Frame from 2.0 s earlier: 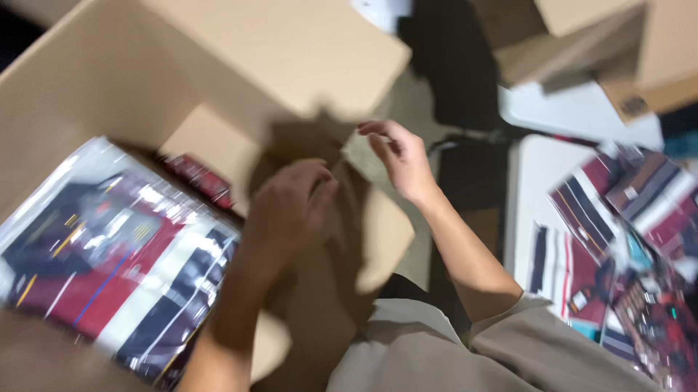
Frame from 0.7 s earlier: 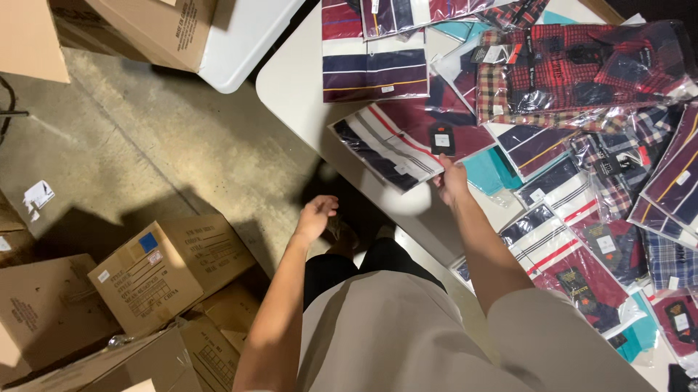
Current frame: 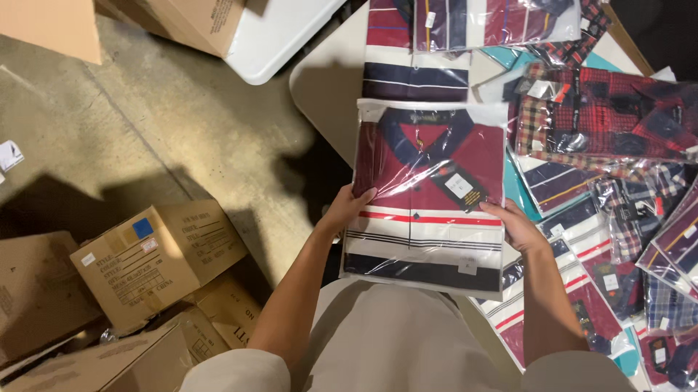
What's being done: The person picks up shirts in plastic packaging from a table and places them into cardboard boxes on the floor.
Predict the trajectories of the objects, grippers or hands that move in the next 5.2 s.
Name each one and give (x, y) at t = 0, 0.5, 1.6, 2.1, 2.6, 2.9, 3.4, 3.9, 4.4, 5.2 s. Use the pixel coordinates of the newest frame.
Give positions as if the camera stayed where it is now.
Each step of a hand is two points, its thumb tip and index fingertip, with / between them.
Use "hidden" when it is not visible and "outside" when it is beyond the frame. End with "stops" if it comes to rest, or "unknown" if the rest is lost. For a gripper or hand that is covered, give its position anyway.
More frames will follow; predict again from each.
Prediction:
bagged maroon polo with white band and red stripe: (428, 196) (378, 188) outside outside outside outside outside outside outside hidden
left hand: (377, 191)/(377, 190) (335, 216)/(335, 221) outside outside outside outside outside outside outside (430, 219)/(428, 213)
right hand: (483, 207)/(489, 202) (428, 193)/(425, 185) outside outside outside outside outside outside (364, 227)/(359, 222) (517, 194)/(501, 203)

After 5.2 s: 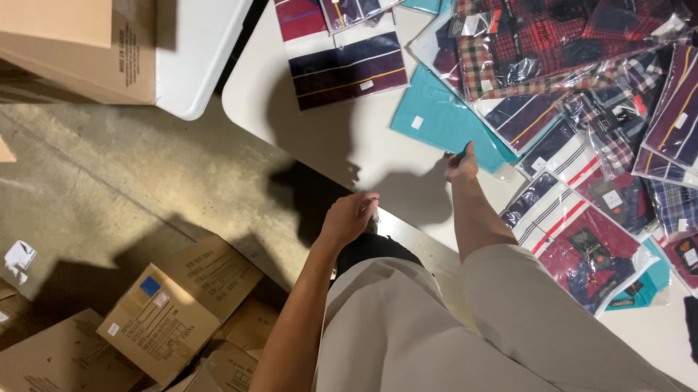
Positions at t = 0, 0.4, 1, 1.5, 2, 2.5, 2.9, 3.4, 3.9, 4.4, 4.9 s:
bagged teal polo shirt: (447, 122) (441, 123) (309, 152) (52, 121) outside outside outside outside outside outside outside
left hand: (374, 203)/(374, 196) (342, 174)/(348, 168) (226, 154)/(226, 141) outside outside outside outside outside outside outside (146, 118)/(166, 116)
right hand: (474, 142)/(464, 155) (463, 148)/(468, 159) (351, 161)/(346, 133) (135, 129)/(142, 94) outside outside outside outside/(42, 1) (23, 7)/(74, 19) outside (255, 214)/(268, 215)

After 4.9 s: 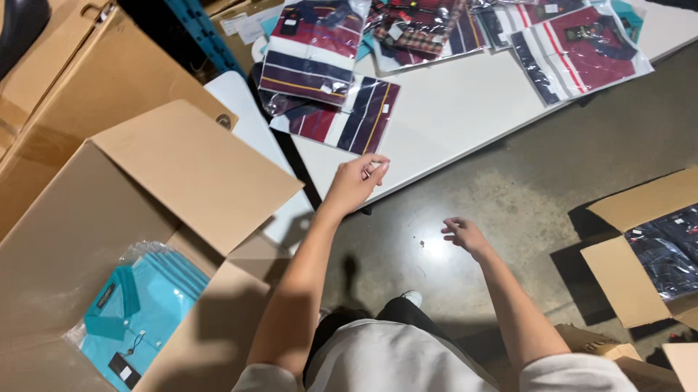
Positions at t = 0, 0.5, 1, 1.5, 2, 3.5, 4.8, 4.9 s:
bagged multi-striped polo with yellow lines: (314, 49) (314, 49) (315, 50) (329, 27) (465, 38) outside outside outside
left hand: (383, 169)/(386, 161) (364, 149)/(364, 149) (312, 100)/(311, 115) (342, 75)/(335, 83) (456, 105)/(452, 116) outside outside outside
right hand: (442, 219)/(442, 221) (444, 180)/(441, 185) (409, 129)/(406, 135) (398, 84)/(393, 96) (489, 78)/(476, 88) outside outside outside

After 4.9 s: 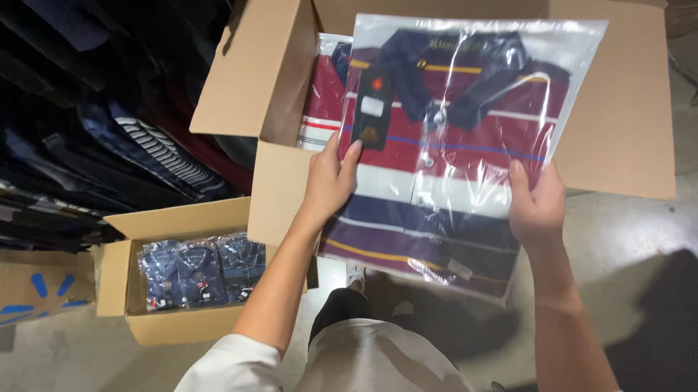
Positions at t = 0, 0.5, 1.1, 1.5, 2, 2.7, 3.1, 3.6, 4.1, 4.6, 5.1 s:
bagged multi-striped polo with yellow lines: (447, 158) (371, 72) (359, 107) stops
left hand: (361, 146)/(360, 142) (330, 64)/(323, 61) (338, 133)/(347, 126) (341, 151)/(348, 130) (444, 200)/(461, 191) outside outside outside outside outside outside
right hand: (516, 159)/(516, 155) (414, 61)/(416, 46) (380, 115)/(403, 123) (392, 118)/(419, 122) (483, 247)/(494, 233) outside outside outside outside outside outside

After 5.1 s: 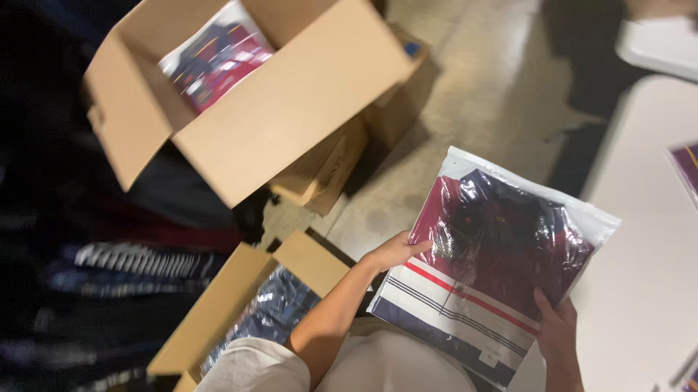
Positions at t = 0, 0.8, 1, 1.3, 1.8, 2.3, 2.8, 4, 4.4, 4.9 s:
bagged maroon polo with white band and red stripe: (491, 267) (326, 267) (311, 253) (307, 176) (349, 44) outside (199, 47) (180, 4) hidden hidden
left hand: (434, 244)/(436, 235) (282, 296)/(272, 323) (269, 278)/(271, 296) (253, 222)/(245, 246) (289, 86)/(292, 92) (162, 18)/(163, 20) (179, 68)/(160, 57) outside/(307, 3) (447, 103)/(456, 107) (570, 249)/(565, 252)
right hand: (539, 289)/(543, 277) (386, 270)/(391, 264) (365, 251)/(377, 232) (382, 180)/(393, 165) (438, 42)/(442, 36) outside (226, 16)/(233, 13) outside (563, 219)/(557, 231) (560, 391)/(549, 386)

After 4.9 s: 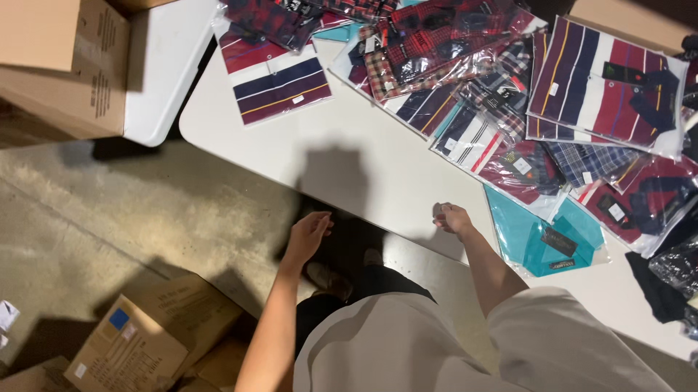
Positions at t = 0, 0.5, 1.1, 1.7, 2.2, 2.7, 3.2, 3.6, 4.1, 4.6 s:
bagged red and black plaid shirt: (453, 38) (453, 38) (455, 30) (439, 0) (435, 134) (494, 248) (464, 222) (313, 143) (137, 98) (58, 75)
left hand: (324, 217)/(328, 215) (356, 167)/(355, 163) (328, 164)/(332, 144) (337, 127)/(340, 135) (390, 156)/(393, 148) (441, 228)/(443, 223) (423, 218)/(423, 209) (288, 156)/(286, 158) (114, 128)/(121, 137) (50, 125)/(45, 136)
right hand: (442, 206)/(441, 209) (432, 123)/(427, 125) (462, 58)/(463, 72) (452, 14)/(461, 9) (440, 159)/(460, 149) (487, 285)/(486, 277) (462, 255)/(462, 254) (338, 172)/(342, 168) (208, 115)/(216, 119) (145, 101)/(146, 100)

